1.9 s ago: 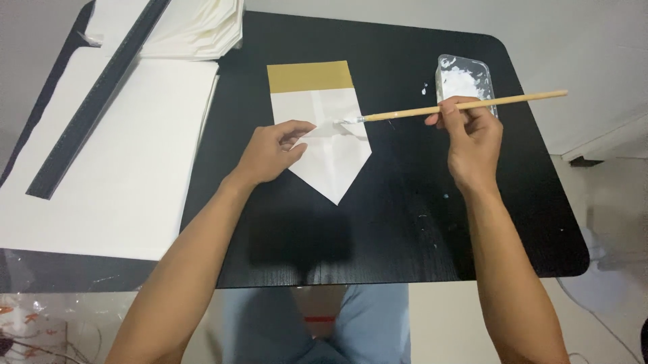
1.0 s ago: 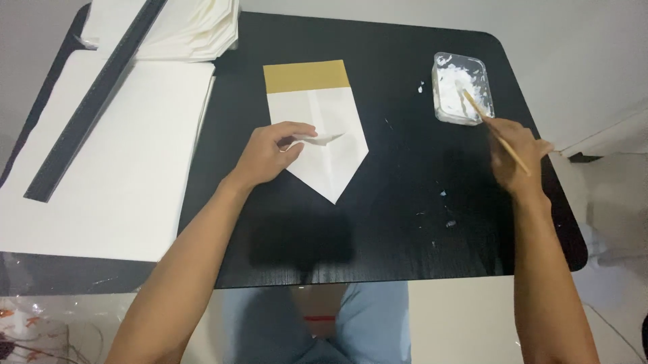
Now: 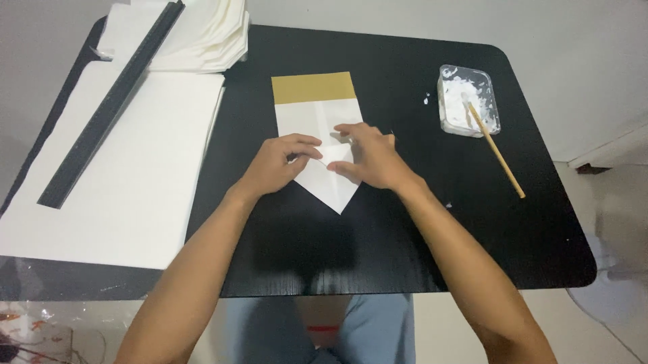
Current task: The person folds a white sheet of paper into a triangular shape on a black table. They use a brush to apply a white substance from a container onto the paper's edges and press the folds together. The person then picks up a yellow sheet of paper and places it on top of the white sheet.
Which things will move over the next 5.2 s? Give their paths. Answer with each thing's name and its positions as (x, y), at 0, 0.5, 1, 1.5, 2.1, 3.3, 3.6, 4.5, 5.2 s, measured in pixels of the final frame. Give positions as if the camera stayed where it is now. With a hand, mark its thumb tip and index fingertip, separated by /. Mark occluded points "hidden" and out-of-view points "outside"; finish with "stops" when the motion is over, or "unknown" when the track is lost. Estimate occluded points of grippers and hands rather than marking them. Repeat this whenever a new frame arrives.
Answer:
left hand: (308, 155)/(321, 157) (322, 159)/(320, 146) (316, 155)/(319, 144) (313, 145)/(320, 140) (319, 159)/(321, 141) (322, 165)/(321, 145) (322, 164)/(320, 145) (319, 162)/(320, 148) (311, 160)/(311, 150)
right hand: (334, 168)/(336, 129) (329, 168)/(330, 145) (348, 147)/(341, 146) (327, 172)/(330, 143) (338, 163)/(337, 145) (327, 170)/(328, 137) (335, 159)/(333, 140) (342, 159)/(339, 142) (353, 165)/(340, 159)

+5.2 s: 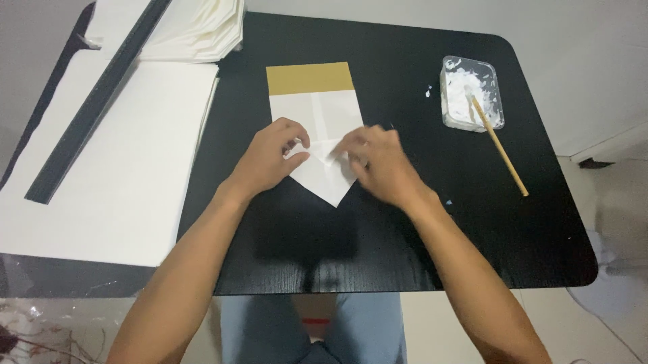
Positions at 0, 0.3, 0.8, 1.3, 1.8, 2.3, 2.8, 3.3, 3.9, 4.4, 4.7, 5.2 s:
wooden-handled glue brush: (497, 143) (497, 143) (497, 143) (562, 96) (576, 107) (576, 121) (504, 166) (445, 187) (424, 193) (425, 199) (433, 206) (471, 209)
left hand: (307, 155)/(307, 145) (306, 156)/(309, 154) (300, 167)/(304, 166) (303, 168)/(308, 163) (310, 172)/(316, 162) (312, 171)/(317, 160) stops
right hand: (350, 161)/(336, 155) (357, 213)/(340, 212) (495, 176)/(521, 131) (564, 92)/(550, 93) (579, 99)/(564, 103) (610, 127)/(608, 133) (509, 165)/(502, 161) (439, 189)/(434, 181) (414, 191)/(408, 186) (414, 195)/(407, 189) (420, 202)/(413, 197) (453, 205)/(447, 202)

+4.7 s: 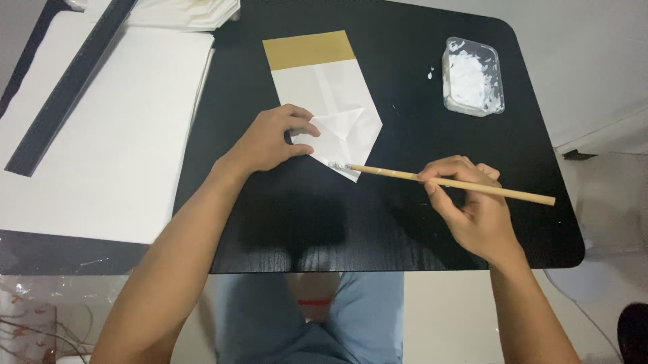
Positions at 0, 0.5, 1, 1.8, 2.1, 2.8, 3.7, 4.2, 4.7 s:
wooden-handled glue brush: (442, 183) (481, 186) (429, 160) (502, 162) (488, 158) (480, 160) (472, 173) (468, 171) (445, 192)
right hand: (426, 181)/(419, 175) (460, 184)/(454, 181) (412, 161)/(407, 155) (483, 154)/(475, 154) (468, 150)/(453, 165) (458, 148)/(458, 153) (446, 163)/(444, 170) (449, 164)/(447, 169) (434, 178)/(428, 187)

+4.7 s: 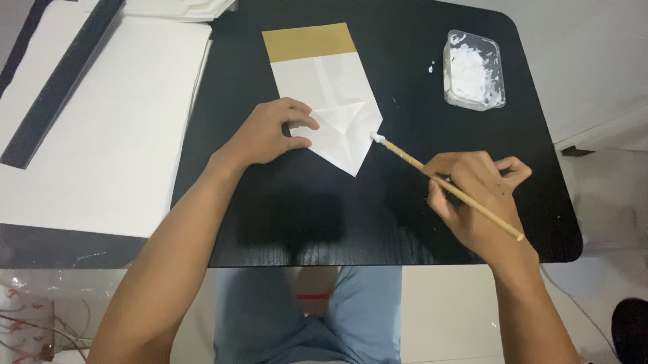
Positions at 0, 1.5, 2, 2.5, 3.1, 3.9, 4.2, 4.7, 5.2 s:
folded white paper bag with yellow band: (324, 92) (325, 93) (324, 93) (324, 94) (330, 114) (336, 194) (337, 190) (342, 174) (343, 171)
wooden-handled glue brush: (448, 187) (466, 204) (468, 173) (555, 129) (488, 118) (490, 123) stops
left hand: (310, 143)/(317, 129) (309, 143)/(317, 129) (310, 142)/(317, 129) (312, 141)/(315, 131) (308, 154)/(315, 123) (312, 230)/(321, 209) (311, 224)/(317, 209) (314, 209)/(318, 214) (314, 208)/(315, 207)
right hand: (436, 173)/(430, 182) (438, 198)/(431, 205) (448, 168)/(441, 169) (552, 135)/(534, 118) (507, 136)/(483, 111) (348, 280)/(362, 236) (347, 273)/(359, 239) (351, 266)/(345, 250) (351, 260)/(344, 251)

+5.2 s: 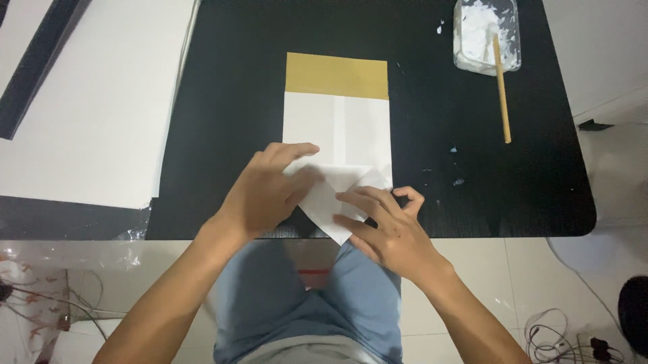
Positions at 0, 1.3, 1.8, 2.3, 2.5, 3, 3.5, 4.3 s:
folded white paper bag with yellow band: (338, 140) (339, 136) (338, 134) (338, 137) (338, 138) (337, 130) (337, 123) (338, 120)
left hand: (308, 179)/(309, 178) (332, 200)/(326, 188) (332, 234)/(337, 186) (328, 241)/(333, 189) (322, 240)/(320, 190) (315, 229)/(320, 169) (308, 205)/(320, 165) (308, 203)/(308, 174)
right hand: (347, 233)/(339, 224) (348, 198)/(354, 180) (349, 231)/(357, 218) (351, 240)/(352, 237) (351, 245)/(350, 242) (368, 228)/(378, 212) (380, 211)/(383, 187) (370, 207)/(375, 183)

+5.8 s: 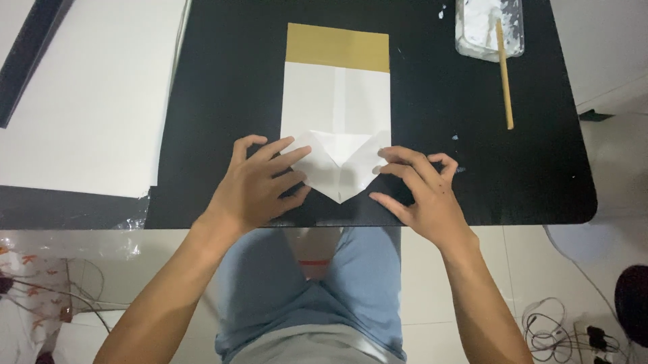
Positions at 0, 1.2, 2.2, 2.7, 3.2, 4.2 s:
folded white paper bag with yellow band: (337, 107) (337, 105) (338, 108) (338, 110) (339, 110) (334, 127)
left hand: (306, 190)/(299, 184) (307, 184)/(310, 165) (310, 204)/(307, 187) (320, 218)/(328, 215) (296, 195)/(293, 181) (312, 228)/(311, 190)
right hand: (371, 196)/(377, 170) (354, 172)/(356, 170) (352, 225)/(350, 205) (347, 229)/(346, 215) (385, 230)/(385, 216) (354, 288)/(345, 265)

